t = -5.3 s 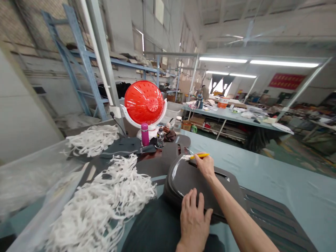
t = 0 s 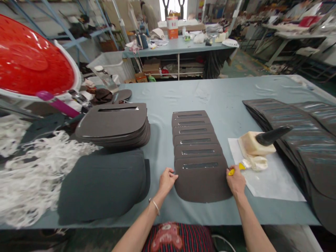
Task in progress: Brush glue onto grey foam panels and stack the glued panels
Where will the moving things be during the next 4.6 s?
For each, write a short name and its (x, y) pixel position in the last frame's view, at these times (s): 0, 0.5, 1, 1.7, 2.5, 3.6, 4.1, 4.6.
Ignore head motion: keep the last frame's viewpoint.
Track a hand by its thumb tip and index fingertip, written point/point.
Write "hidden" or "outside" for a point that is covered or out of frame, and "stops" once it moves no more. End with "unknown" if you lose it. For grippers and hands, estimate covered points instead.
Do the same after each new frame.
yellow-handled glue brush: (237, 168) (237, 169) (237, 168) (235, 167) (203, 165) (236, 184) (239, 181) (185, 152)
grey slotted foam panel: (203, 178) (201, 179) (201, 178) (201, 178) (191, 159) stops
dark green fabric piece: (104, 185) (104, 185) (104, 185) (104, 185) (96, 185) (200, 199) (203, 195) hidden
left hand: (176, 176)/(174, 172) (176, 175)/(173, 171) (175, 174)/(173, 172) (175, 175)/(173, 172) (123, 183)/(124, 181) (177, 200)/(173, 181) (179, 200)/(182, 189) (114, 145)/(113, 136)
right hand: (229, 169)/(231, 169) (228, 170)/(231, 169) (229, 170)/(230, 170) (230, 172)/(229, 169) (192, 170)/(195, 167) (226, 189)/(227, 187) (230, 185)/(232, 183) unknown

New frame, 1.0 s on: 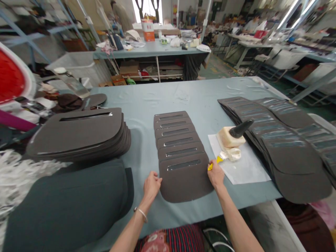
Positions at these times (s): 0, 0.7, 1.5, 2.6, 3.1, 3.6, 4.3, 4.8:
yellow-handled glue brush: (216, 162) (215, 161) (185, 164) (216, 176) (219, 173) (165, 154) (63, 118) (67, 123)
grey slotted foam panel: (186, 177) (186, 178) (175, 158) stops
grey slotted foam panel: (79, 132) (79, 132) (79, 132) (79, 132) (79, 132) (79, 132) (69, 122) (60, 128)
dark green fabric piece: (71, 204) (71, 204) (59, 210) (185, 198) (187, 194) hidden hidden hidden
left hand: (160, 178)/(158, 176) (160, 179)/(158, 177) (97, 200)/(98, 198) (163, 205)/(157, 186) (165, 204)/(167, 192) (81, 158)/(77, 149) (17, 117)/(16, 118) outside
right hand: (210, 165)/(211, 164) (211, 166)/(210, 164) (175, 171)/(178, 167) (208, 183)/(209, 181) (211, 179)/(213, 176) unknown

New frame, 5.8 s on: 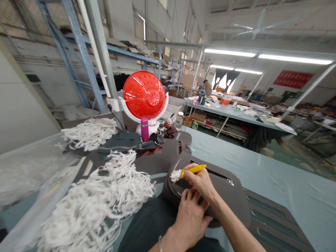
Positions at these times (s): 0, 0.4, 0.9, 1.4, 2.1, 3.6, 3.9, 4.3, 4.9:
yellow-handled glue brush: (188, 172) (206, 156) (283, 217) (203, 219) (204, 173) (277, 224) (288, 232) outside hidden
grey slotted foam panel: (209, 190) (209, 190) (209, 190) (209, 190) (209, 190) (205, 186) (216, 195) outside outside
left hand: (212, 218)/(211, 200) (211, 215)/(213, 199) (213, 217)/(217, 202) (191, 173)/(193, 170) (200, 192)/(200, 183) (248, 191)/(237, 192) (264, 204)/(251, 203) outside outside
right hand: (189, 168)/(187, 168) (208, 156)/(205, 159) (277, 210)/(271, 217) (204, 222)/(201, 215) (209, 173)/(206, 172) (270, 219)/(260, 212) (281, 231)/(267, 222) outside unknown

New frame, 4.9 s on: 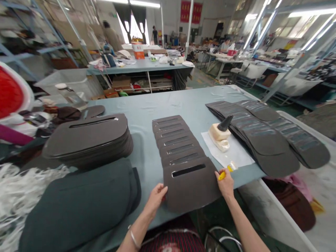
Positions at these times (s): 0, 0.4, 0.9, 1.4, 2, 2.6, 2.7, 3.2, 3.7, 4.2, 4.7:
yellow-handled glue brush: (226, 172) (225, 171) (222, 168) (221, 168) (221, 168) (220, 168) (220, 168) (220, 167) (216, 167) (138, 179) (149, 181)
dark green fabric piece: (81, 204) (81, 204) (81, 204) (81, 204) (81, 204) (81, 204) (81, 204) (81, 204) (81, 204) (89, 203) (97, 202)
left hand: (168, 186)/(167, 190) (173, 186)/(171, 189) (172, 187)/(170, 181) (170, 188)/(169, 182) (170, 188)/(169, 183) (171, 188)/(170, 183) (171, 188)/(170, 183) (171, 189)/(170, 182) (137, 192)/(131, 184) (113, 199)/(116, 196) (89, 197)/(74, 198)
right hand: (216, 171)/(220, 173) (218, 171)/(220, 171) (216, 169)/(218, 169) (214, 169)/(217, 169) (215, 169)/(217, 169) (215, 170)/(217, 169) (215, 170)/(217, 169) (214, 170)/(217, 168) (205, 169)/(209, 166) (130, 187)/(136, 182) (142, 192)/(144, 187)

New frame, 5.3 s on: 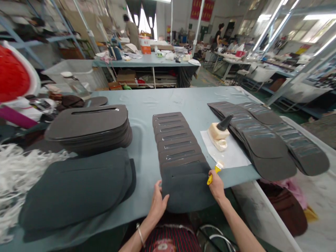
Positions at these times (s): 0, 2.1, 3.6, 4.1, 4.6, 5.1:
yellow-handled glue brush: (214, 174) (162, 125) (104, 116) (110, 123) (88, 105) (90, 100)
left hand: (167, 194)/(162, 182) (77, 154)/(84, 155) (51, 128)/(61, 123) (37, 121)/(49, 118) (54, 122)/(60, 119) (54, 122)/(61, 118)
right hand: (212, 181)/(209, 176) (161, 124)/(162, 124) (98, 116)/(104, 119) (103, 120)/(111, 120) (84, 103)/(88, 104) (86, 100)/(90, 102)

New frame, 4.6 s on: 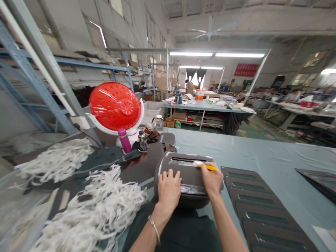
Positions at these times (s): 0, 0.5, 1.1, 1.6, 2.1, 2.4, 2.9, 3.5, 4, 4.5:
yellow-handled glue brush: (206, 166) (201, 157) (232, 173) (234, 178) outside outside outside outside outside outside
grey slotted foam panel: (189, 174) (189, 174) (185, 173) (194, 172) outside outside outside outside stops
left hand: (179, 178)/(179, 173) (177, 177)/(179, 172) (214, 167)/(210, 167) unknown
right hand: (204, 164)/(203, 164) (199, 157)/(198, 157) (226, 172)/(221, 167) (228, 176)/(228, 177) outside outside outside outside outside outside

